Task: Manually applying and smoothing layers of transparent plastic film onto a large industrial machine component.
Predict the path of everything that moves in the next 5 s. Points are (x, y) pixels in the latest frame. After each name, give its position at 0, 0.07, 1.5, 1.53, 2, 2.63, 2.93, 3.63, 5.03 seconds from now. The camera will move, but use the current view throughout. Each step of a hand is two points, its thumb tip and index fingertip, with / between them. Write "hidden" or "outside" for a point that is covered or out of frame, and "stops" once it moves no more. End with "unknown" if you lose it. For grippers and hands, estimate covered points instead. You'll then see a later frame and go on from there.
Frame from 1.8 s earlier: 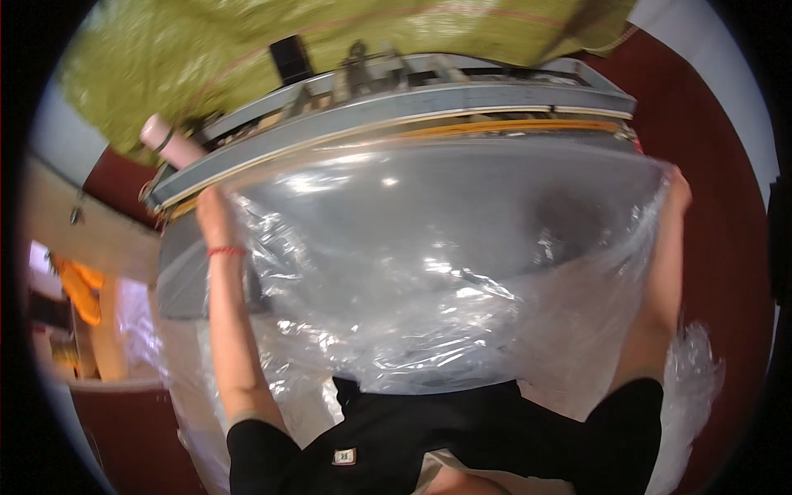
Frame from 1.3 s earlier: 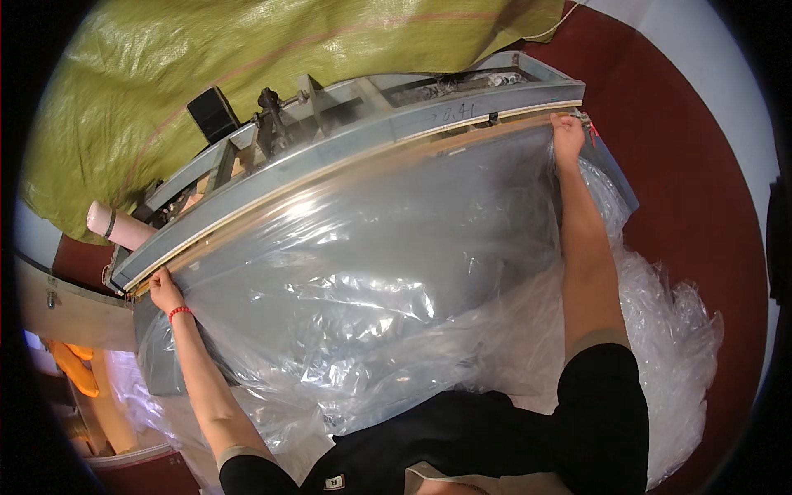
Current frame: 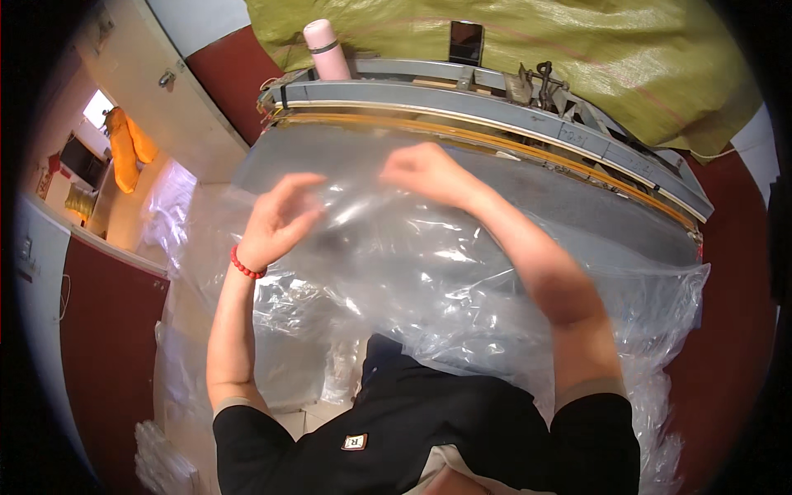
transparent plastic film: (421, 272) (421, 276) (548, 274) (553, 278) (563, 282) (516, 288) (495, 278) (480, 280) (516, 249)
left hand: (309, 216)/(320, 200) (308, 239)/(320, 224) (318, 132)/(311, 128) (344, 125)/(341, 123) (627, 340)/(642, 318) (466, 327)/(490, 285) (318, 202)/(329, 200) (373, 187)/(368, 164) (296, 127)/(298, 137)
right hand: (401, 176)/(404, 161) (417, 182)/(423, 175) (697, 292)/(699, 300) (697, 291)/(699, 299) (696, 290)/(697, 298) (698, 287)/(700, 295) (699, 292)/(702, 299) (701, 292)/(701, 300) (683, 223)/(681, 227)

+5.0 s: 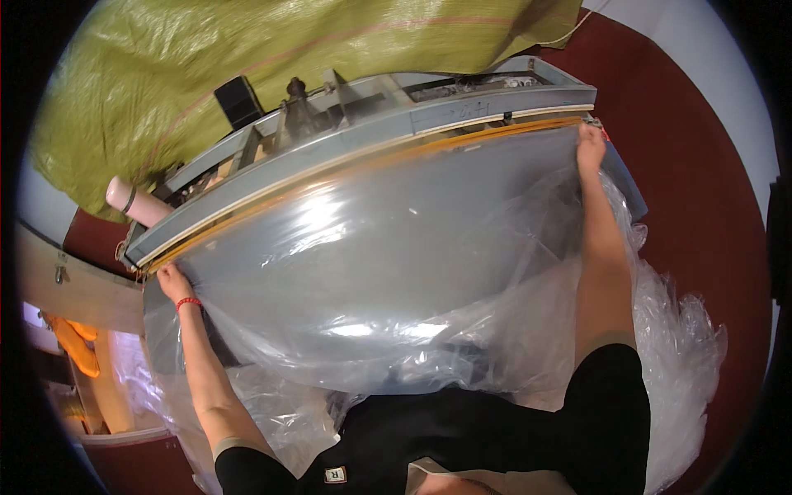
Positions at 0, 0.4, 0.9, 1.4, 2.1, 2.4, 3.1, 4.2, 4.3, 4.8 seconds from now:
transparent plastic film: (396, 272) (394, 259) (389, 278) (376, 336) (310, 373) (330, 326) (353, 320) (463, 285) (468, 286) (462, 299)
left hand: (166, 260)/(173, 267) (169, 247)/(174, 255) (167, 264)/(172, 268) (266, 260)/(264, 264) (236, 297)/(223, 305) (248, 297)/(238, 281) (183, 298)/(155, 291) (561, 312)/(561, 276) (567, 358)/(572, 350) (532, 399)/(546, 391)
right hand: (582, 126)/(582, 131) (581, 121)/(586, 127) (580, 125)/(581, 126) (675, 173)/(678, 166) (255, 295)/(246, 291) (371, 155)/(367, 150) (631, 176)/(634, 183) (625, 176)/(627, 182) stops

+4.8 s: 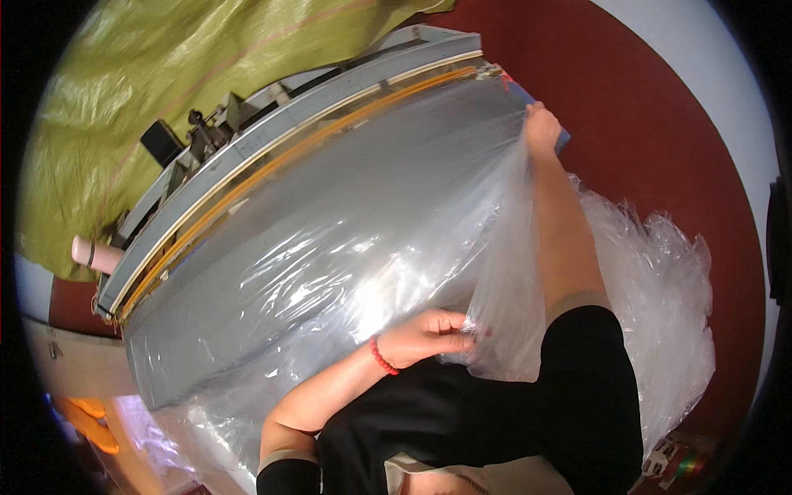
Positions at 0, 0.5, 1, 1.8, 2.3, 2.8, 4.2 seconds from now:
transparent plastic film: (384, 266) (322, 339) (318, 327) (258, 338) (297, 316) (317, 312) (319, 261)
left hand: (469, 346)/(485, 336) (232, 456)/(242, 435) (217, 405)/(226, 397) (85, 403)/(83, 403) (174, 378)/(161, 363) (183, 312)/(179, 311) (138, 293)/(142, 297)
right hand: (532, 107)/(537, 111) (533, 105)/(540, 109) (544, 107)/(551, 112) (533, 103)/(540, 108) (539, 104)/(545, 109) (568, 103)/(564, 104) (488, 69)/(486, 74)

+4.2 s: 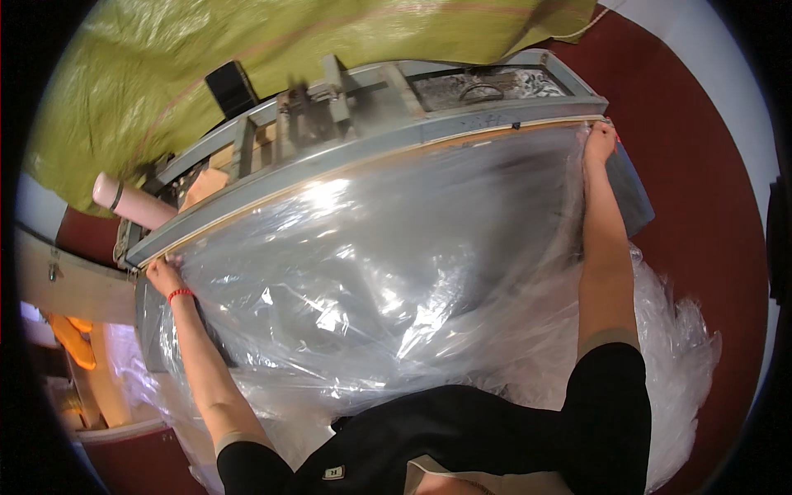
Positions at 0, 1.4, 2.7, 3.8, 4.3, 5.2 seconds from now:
transparent plastic film: (390, 278) (371, 334) (369, 335) (374, 333) (378, 326) (377, 284)
left hand: (160, 251)/(164, 256) (205, 296)/(190, 283) (244, 367)/(237, 343) (221, 333)/(216, 333) (212, 274)/(205, 271) (181, 238)/(183, 242)
right hand: (594, 119)/(590, 123) (595, 184)/(601, 190) (597, 183)/(603, 191) (600, 184)/(604, 191) (601, 184)/(604, 190) (554, 117)/(559, 123)

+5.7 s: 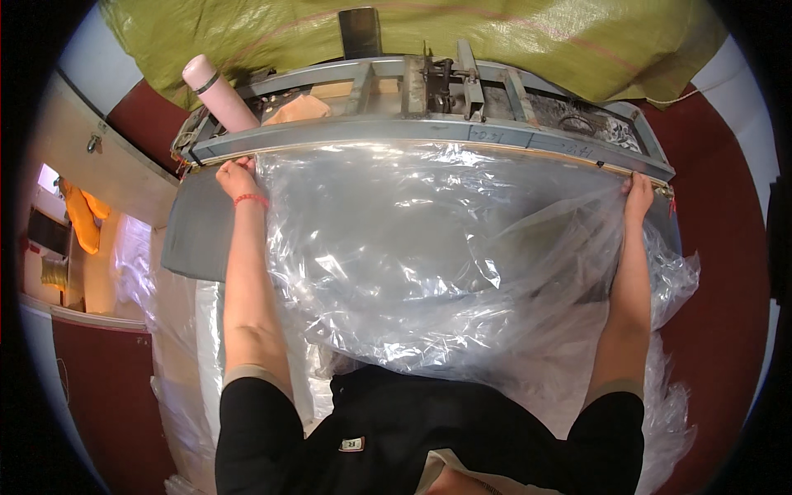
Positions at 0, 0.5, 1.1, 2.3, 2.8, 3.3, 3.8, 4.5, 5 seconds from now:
transparent plastic film: (433, 260) (433, 283) (400, 339) (422, 281) (483, 290) (519, 312) (523, 319) (452, 303) (417, 290)
left hand: (234, 160)/(236, 156) (288, 191)/(289, 192) (353, 262)/(335, 234) (192, 205)/(183, 205) (527, 366)/(542, 318) (484, 351)/(476, 345) (462, 348)/(466, 336) (336, 351)/(332, 336) (105, 216)/(101, 216)
right hand: (636, 172)/(633, 177) (645, 301)/(646, 306) (374, 232)/(368, 214) (672, 239)/(668, 239) (670, 233)/(668, 237) (667, 232)/(665, 237) (666, 232)/(664, 232) stops

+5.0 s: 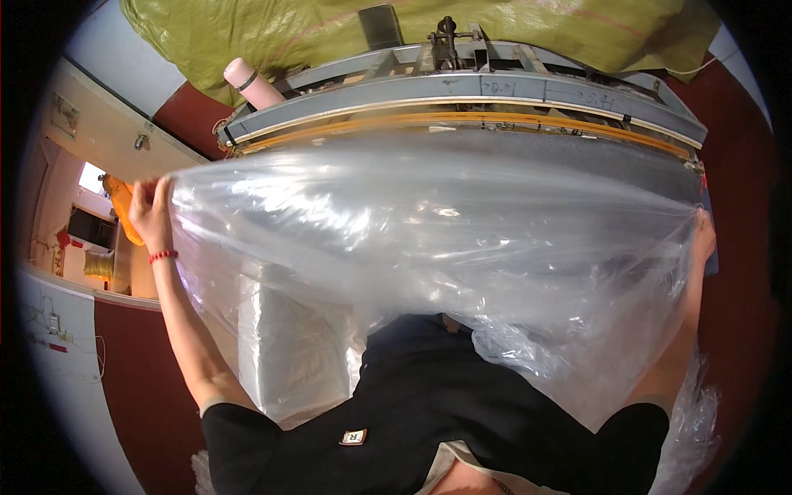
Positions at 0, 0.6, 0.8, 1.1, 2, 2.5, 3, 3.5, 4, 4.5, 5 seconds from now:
transparent plastic film: (433, 241) (448, 253) (456, 255) (460, 254) (480, 225) (484, 222) (440, 239) (463, 264) (456, 265) (484, 271) (442, 261)
left hand: (164, 177)/(161, 176) (290, 213)/(285, 194) (342, 205)/(340, 179) (347, 177)/(346, 161) (289, 137)/(292, 143) (285, 135)/(290, 138) (253, 165)/(248, 166) (373, 244)/(368, 208) (294, 186)/(283, 169) (419, 225)/(425, 206) (264, 184)/(262, 180)
right hand: (704, 213)/(703, 215) (709, 218)/(709, 220) (708, 217)/(708, 218) (720, 228)/(716, 223) (671, 153)/(669, 155) (685, 163)/(688, 164) (528, 106)/(536, 93) (664, 195)/(669, 201) (693, 223)/(697, 230) stops

